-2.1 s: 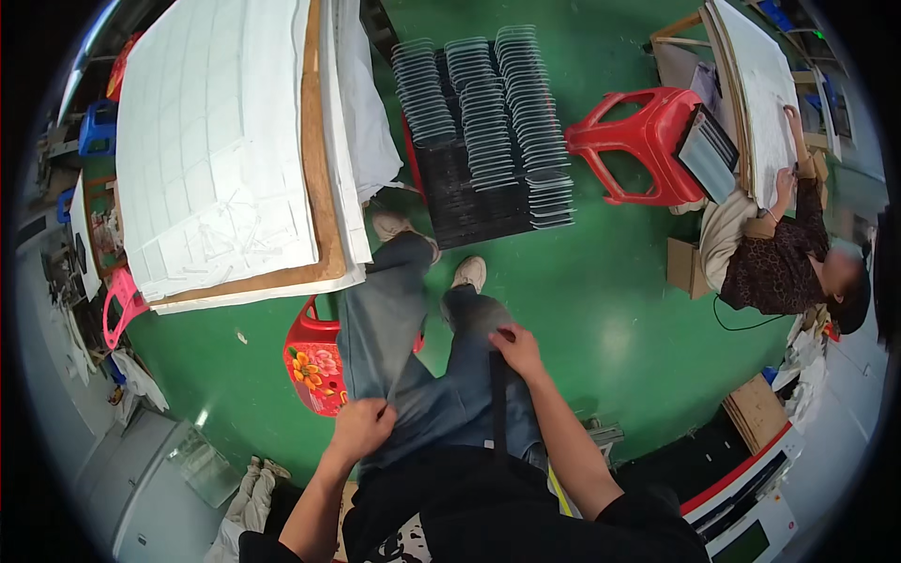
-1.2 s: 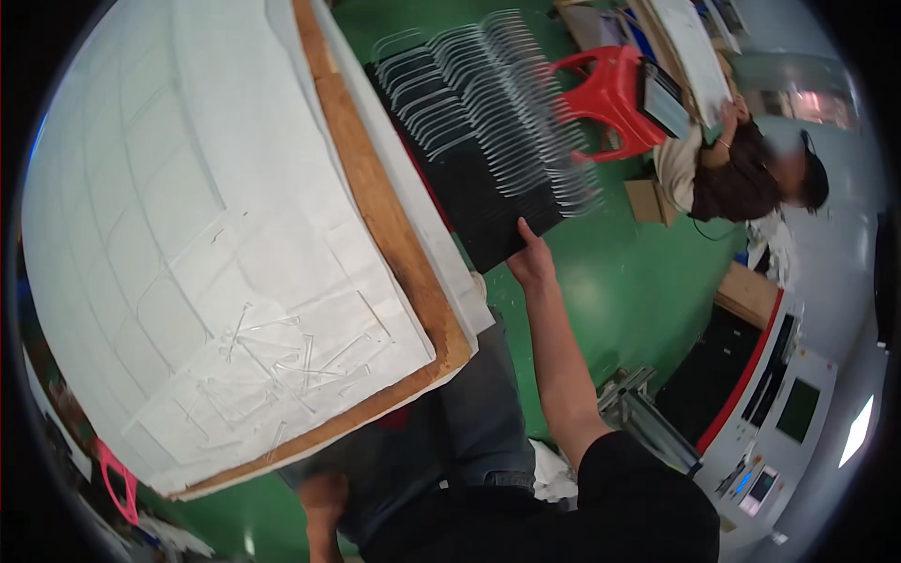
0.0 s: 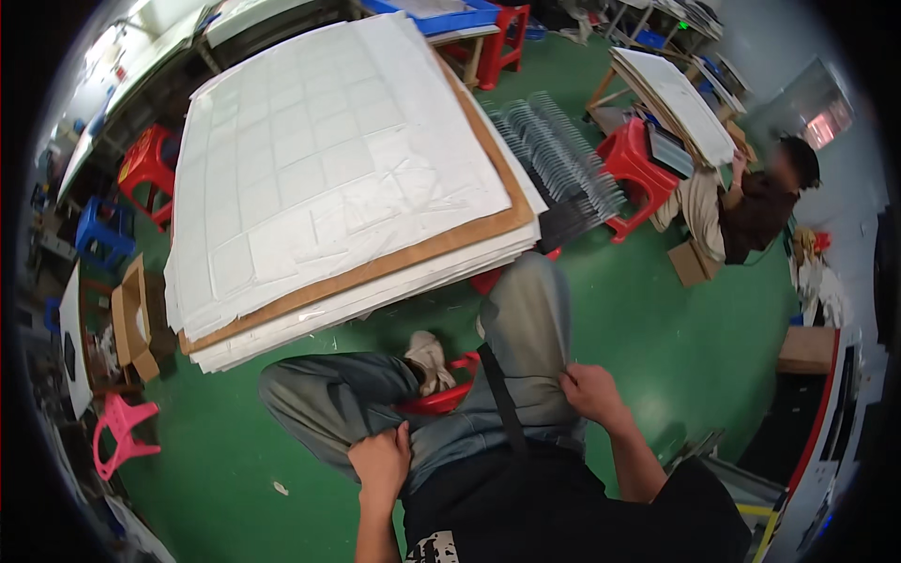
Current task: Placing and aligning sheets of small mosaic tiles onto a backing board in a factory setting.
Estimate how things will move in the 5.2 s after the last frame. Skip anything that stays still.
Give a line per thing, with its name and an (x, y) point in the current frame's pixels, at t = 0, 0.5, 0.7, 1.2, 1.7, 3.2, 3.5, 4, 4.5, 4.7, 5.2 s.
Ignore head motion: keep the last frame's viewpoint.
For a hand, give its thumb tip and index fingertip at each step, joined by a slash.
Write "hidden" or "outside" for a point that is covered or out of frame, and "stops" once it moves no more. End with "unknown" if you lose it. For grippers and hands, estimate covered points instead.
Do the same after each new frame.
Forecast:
clear rounded glass piece: hidden (353, 168) (353, 168) (353, 168) (361, 173) (559, 176) (589, 220) (582, 209) (579, 208) (580, 201) hidden
left hand: (400, 428)/(389, 446) (408, 385)/(406, 399) (404, 381)/(402, 393) (406, 380)/(406, 392) (395, 380)/(396, 393) (357, 223)/(342, 216) (339, 299)/(342, 300) (334, 415)/(337, 420) (320, 414)/(321, 421) (322, 404)/(325, 415) (335, 404)/(338, 415)
right hand: (563, 381)/(572, 385) (393, 245)/(389, 216) (371, 186)/(373, 158) (378, 183)/(377, 164) (381, 187)/(374, 152) (575, 205)/(560, 201) (593, 236)/(586, 237) (584, 218)/(580, 220) (587, 211)/(583, 215) (590, 201)/(585, 205) (604, 204)/(601, 207)

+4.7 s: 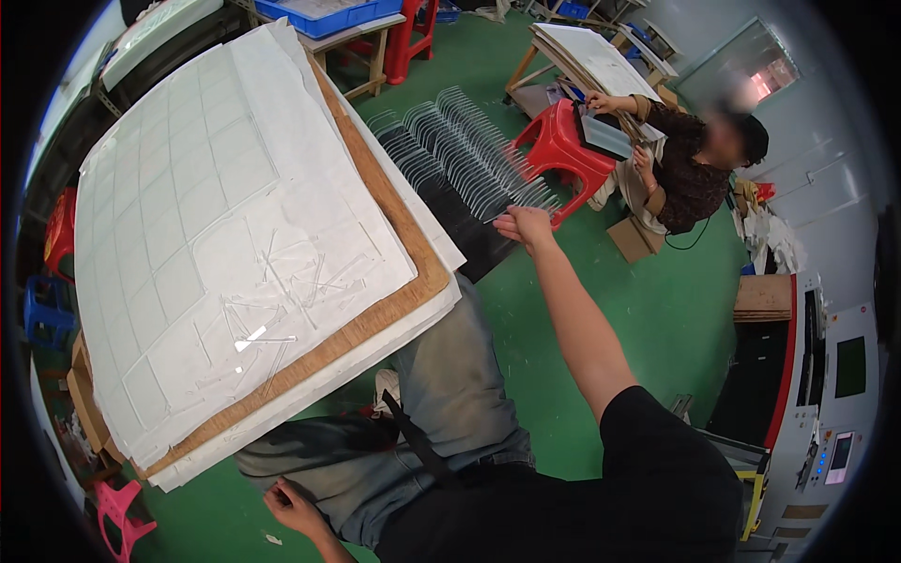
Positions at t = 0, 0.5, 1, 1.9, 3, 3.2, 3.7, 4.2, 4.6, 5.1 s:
clear rounded glass piece: (146, 391) (146, 391) (146, 391) (158, 400) (157, 416) (172, 411) (204, 377) (433, 298) (527, 285) (496, 227)
clear rounded glass piece: (135, 419) (135, 419) (135, 419) (135, 419) (135, 419) (135, 419) (135, 419) (135, 419) (108, 411) (94, 403)
left hand: (279, 482)/(285, 490) (290, 479)/(297, 489) (291, 480)/(299, 491) (296, 485)/(304, 496) (162, 442)/(158, 436) (179, 416)/(175, 408) (198, 403)/(193, 394) (130, 410)/(112, 416) (123, 400)/(102, 403) (98, 399)/(74, 414)
right hand: (510, 209)/(505, 213) (526, 208)/(524, 211) (450, 171)/(443, 162) (176, 410)/(157, 379) (153, 390)/(136, 377) (173, 389)/(160, 381) (227, 319)/(227, 308) (447, 292)/(438, 268) (551, 298)/(544, 283) (502, 231)/(496, 231)

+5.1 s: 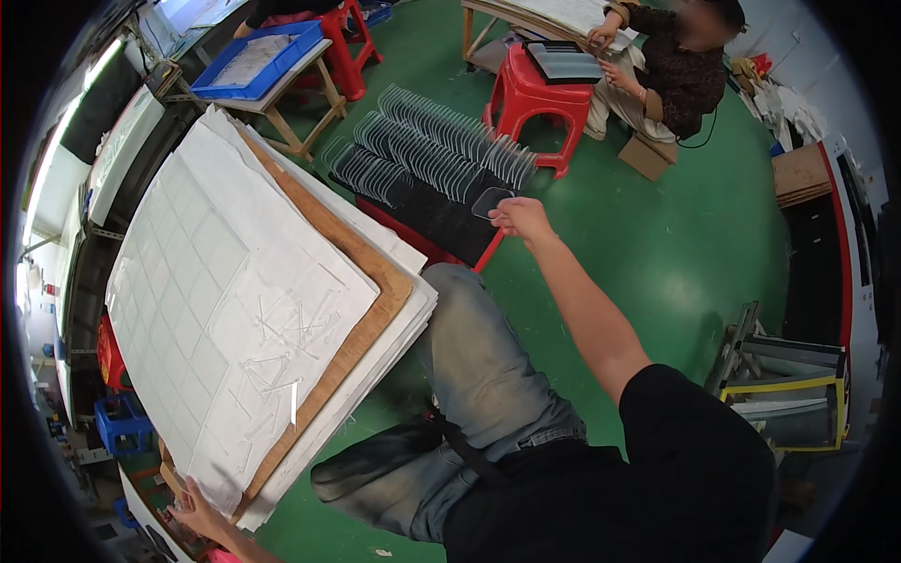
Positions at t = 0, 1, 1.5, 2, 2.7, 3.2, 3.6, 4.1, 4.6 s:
clear rounded glass piece: (183, 486) (417, 467) (399, 468) (359, 455) (306, 481) (325, 434) (400, 349) (404, 343) (501, 210)
left hand: (187, 482)/(169, 501) (414, 478)/(391, 442) (362, 478)/(403, 430) (360, 465)/(360, 447) (298, 478)/(299, 463) (286, 441)/(292, 428) (282, 420)/(269, 410) (330, 404)/(329, 394) (284, 460)/(292, 450)
right hand: (501, 206)/(496, 207) (485, 207)/(488, 214) (423, 440)/(416, 436) (386, 425)/(384, 427) (305, 391)/(306, 388) (351, 384)/(346, 383) (395, 341)/(389, 340) (408, 340)/(401, 339) (513, 214)/(509, 214)

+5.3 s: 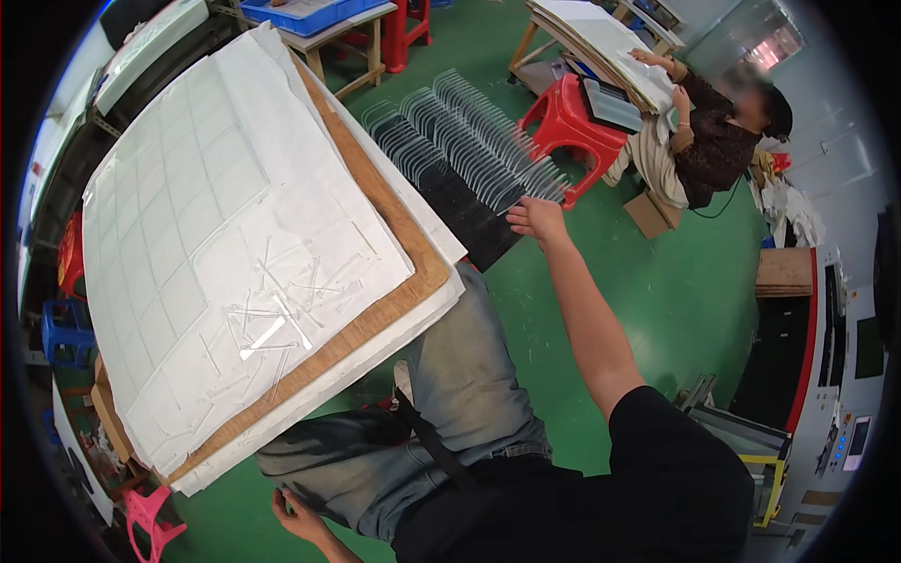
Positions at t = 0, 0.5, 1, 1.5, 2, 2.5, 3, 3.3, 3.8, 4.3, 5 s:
clear rounded glass piece: (235, 200) (235, 200) (235, 200) (235, 200) (245, 198) (189, 362) (193, 395) (198, 380) (200, 363) (489, 244) (508, 217)
left hand: (285, 491)/(278, 490) (300, 468)/(280, 471) (307, 462)/(286, 465) (311, 448)/(287, 451) (308, 447)/(285, 450) (256, 413)/(234, 396) (261, 363)/(257, 356) (226, 369)/(226, 361) (214, 364)/(215, 354) (209, 327)/(186, 305) (203, 322)/(186, 303)
right hand: (525, 198)/(518, 203) (500, 199)/(496, 209) (263, 219)/(275, 180) (268, 201)/(274, 171) (281, 199)/(280, 165) (258, 290)/(267, 286) (260, 323)/(254, 320) (267, 275)/(265, 271) (282, 298)/(275, 279) (487, 237)/(472, 238) (509, 221)/(505, 224)

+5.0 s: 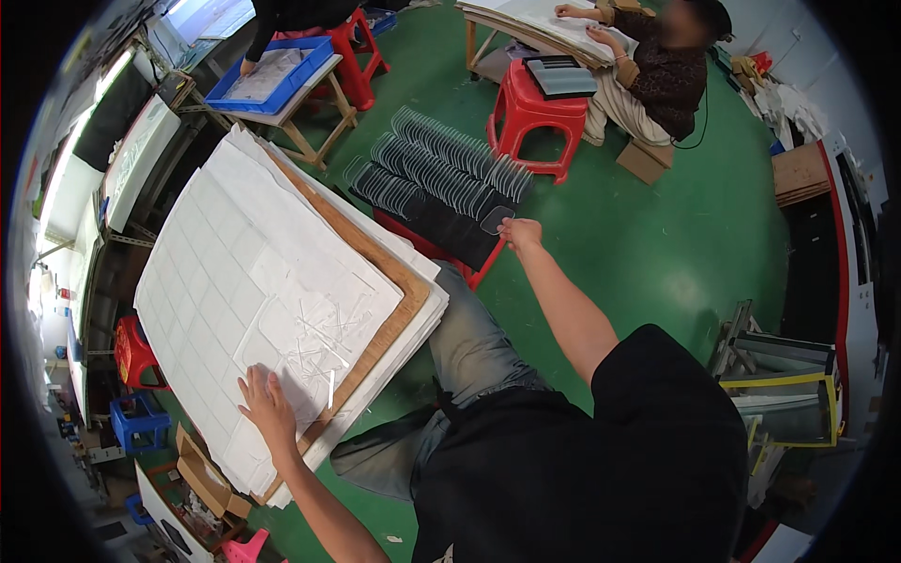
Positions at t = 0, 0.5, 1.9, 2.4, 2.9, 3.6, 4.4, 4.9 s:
clear rounded glass piece: (251, 355) (253, 362) (275, 404) (281, 399) (282, 398) (280, 378) (507, 223) (500, 218)
left hand: (274, 377)/(256, 368) (272, 377)/(243, 353) (291, 393)/(289, 390) (301, 384)/(298, 380) (286, 395)/(286, 391) (279, 384)/(280, 377) (286, 465)/(290, 457) (332, 505)/(342, 501)
right hand: (505, 219)/(503, 223) (504, 213)/(502, 218) (301, 370)/(298, 365) (295, 369)/(290, 365) (300, 351)/(297, 349) (309, 351)/(305, 343) (522, 225)/(520, 227) (514, 213)/(511, 218)

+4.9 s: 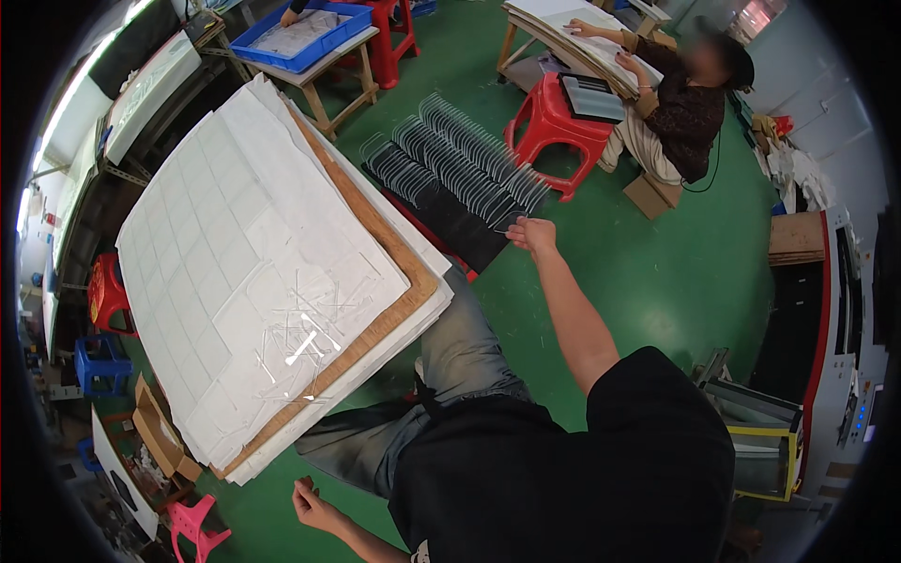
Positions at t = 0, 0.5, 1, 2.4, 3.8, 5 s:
clear rounded glass piece: (215, 364) (215, 364) (215, 364) (236, 380) (250, 358) (507, 260)
left hand: (294, 483)/(304, 480) (272, 482)/(279, 476) (251, 383)/(229, 373) (237, 392)/(225, 386) (237, 367)/(240, 360) (209, 376)/(195, 373)
right hand: (520, 219)/(516, 223) (512, 207)/(512, 219) (522, 198)/(526, 221) (254, 358)/(251, 350) (285, 355)/(282, 349) (528, 271)/(519, 276)

